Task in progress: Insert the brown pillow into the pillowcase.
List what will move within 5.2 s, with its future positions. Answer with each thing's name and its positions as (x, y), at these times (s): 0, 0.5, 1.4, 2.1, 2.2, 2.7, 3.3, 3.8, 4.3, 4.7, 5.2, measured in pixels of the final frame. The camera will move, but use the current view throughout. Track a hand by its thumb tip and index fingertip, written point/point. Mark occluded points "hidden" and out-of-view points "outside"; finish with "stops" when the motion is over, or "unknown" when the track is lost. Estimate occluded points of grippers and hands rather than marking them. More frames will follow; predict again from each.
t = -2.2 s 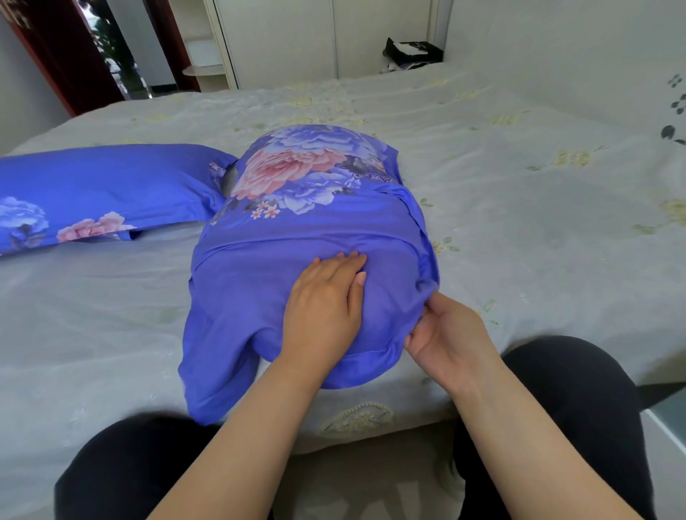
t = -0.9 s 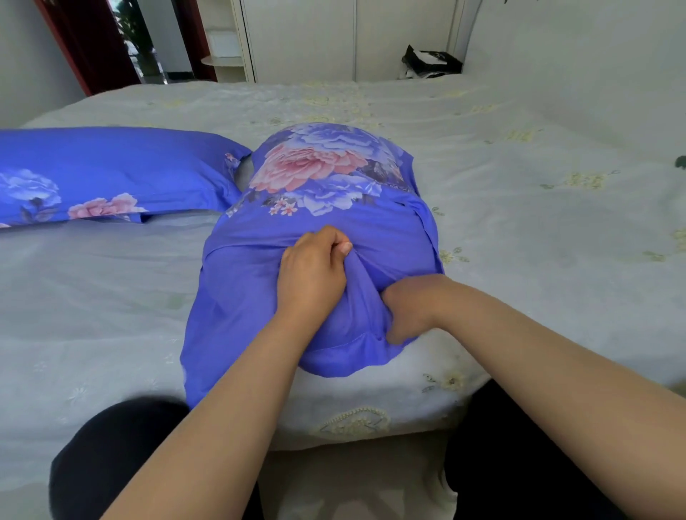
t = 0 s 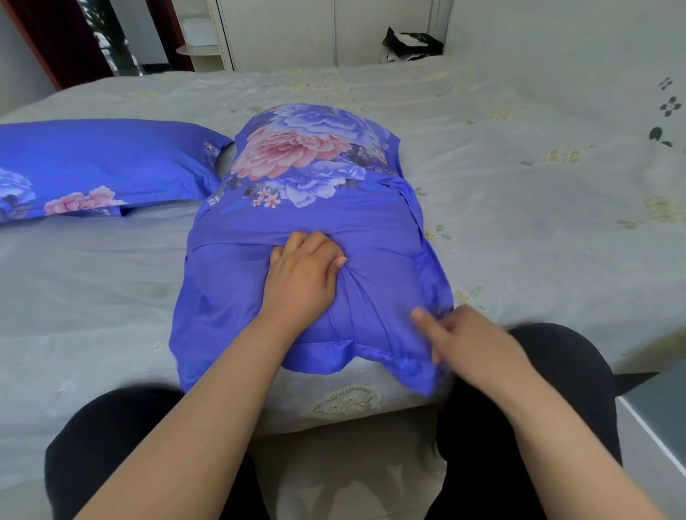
blue floral pillowcase: (311, 231) (342, 229) (359, 226) (356, 228) (354, 225) (355, 229) (342, 238) (349, 241) (345, 240) (323, 246) (306, 249)
brown patterned pillow: hidden hidden (275, 210) (281, 208) (278, 203) (270, 227) (255, 213) (265, 220) (247, 231) (228, 192) hidden
left hand: (338, 256)/(331, 263) (306, 254)/(303, 247) (282, 225)/(277, 253) (294, 225)/(286, 256) (275, 245)/(278, 249) (283, 264)/(274, 282) (241, 316)/(239, 309) (261, 305)/(258, 309) (301, 366)/(293, 323) (224, 356)/(236, 336) (213, 381)/(203, 369)
right hand: (410, 309)/(436, 352) (456, 253)/(462, 259) (324, 230)/(337, 236) (302, 277)/(317, 283) (303, 271)/(318, 281) (272, 301)/(291, 293) (262, 290)/(275, 295) (282, 291)/(299, 295) (247, 236)/(256, 215) (245, 188)/(245, 163) (249, 224)/(282, 197)

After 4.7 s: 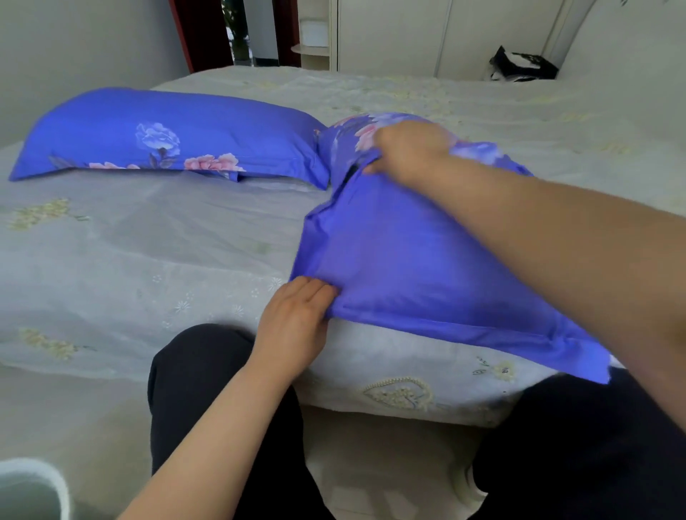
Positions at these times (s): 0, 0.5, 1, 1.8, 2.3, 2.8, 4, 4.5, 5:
blue floral pillowcase: (423, 236) (408, 235) (412, 231) (424, 231) (423, 235) (434, 238) (420, 228) (418, 220) (418, 218)
brown patterned pillow: (352, 172) hidden hidden hidden hidden (455, 168) (399, 156) (421, 151) (445, 152)
left hand: (317, 311)/(330, 297) (303, 330)/(298, 317) (390, 310)/(377, 264) (425, 290)/(406, 298) (388, 194)/(367, 178) (436, 191)/(442, 178) (350, 169)/(344, 174) (536, 279)/(526, 265) (537, 274)/(532, 273)
right hand: (363, 171)/(366, 150) (364, 202)/(391, 186) (383, 199)/(403, 175) (444, 304)/(462, 308) (450, 222)/(482, 185) (455, 195)/(471, 185) (511, 201)/(502, 202) (503, 186)/(498, 188) (519, 173)/(512, 176)

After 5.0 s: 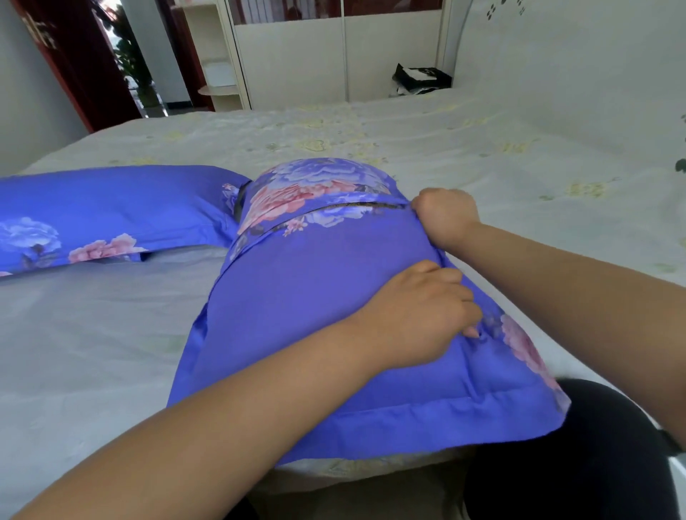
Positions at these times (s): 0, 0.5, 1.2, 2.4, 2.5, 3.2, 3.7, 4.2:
blue floral pillowcase: (338, 279) (339, 283) (329, 284) (320, 292) (315, 293) (331, 302) (331, 309) (336, 306)
brown patterned pillow: (348, 206) (310, 211) (366, 212) (320, 207) hidden hidden hidden hidden
left hand: (465, 328)/(460, 329) (297, 227)/(283, 228) (241, 254)/(243, 257) (284, 228)/(255, 217) (263, 226)/(246, 225) (226, 269)/(221, 259) (208, 299)/(216, 296) (283, 226)/(273, 206)
right hand: (428, 208)/(423, 210) (365, 203)/(385, 213) (419, 214)/(418, 209) (343, 220)/(361, 183) (364, 213)/(366, 180) (461, 257)/(459, 252) (465, 257)/(464, 246) (391, 180)/(408, 177)

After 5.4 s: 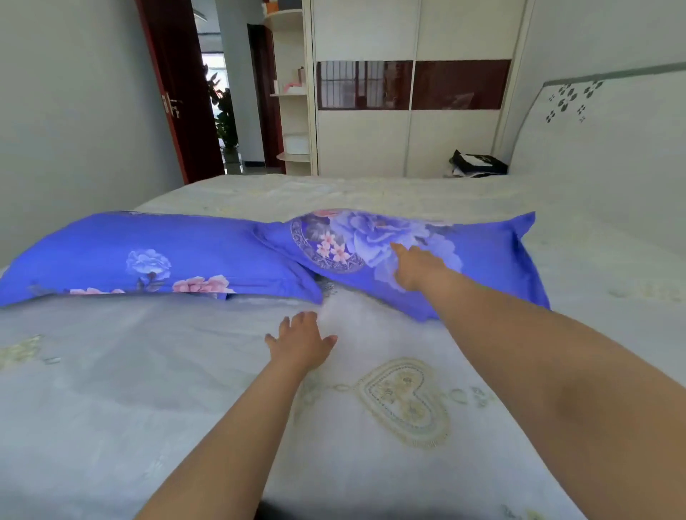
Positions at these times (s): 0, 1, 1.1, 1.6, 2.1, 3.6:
blue floral pillowcase: (413, 261) (387, 279) stops
translucent plastic bag: (182, 359) (221, 418) (232, 428) (260, 438) (272, 448) outside
left hand: (335, 331)/(312, 311) (142, 405)/(142, 422) (158, 424)/(165, 438) (167, 434)/(172, 441) (157, 437)/(177, 432) outside
right hand: (399, 271)/(395, 243) (282, 388)/(292, 397) (271, 378)/(281, 392) (298, 380)/(293, 384) (322, 355)/(317, 366) outside

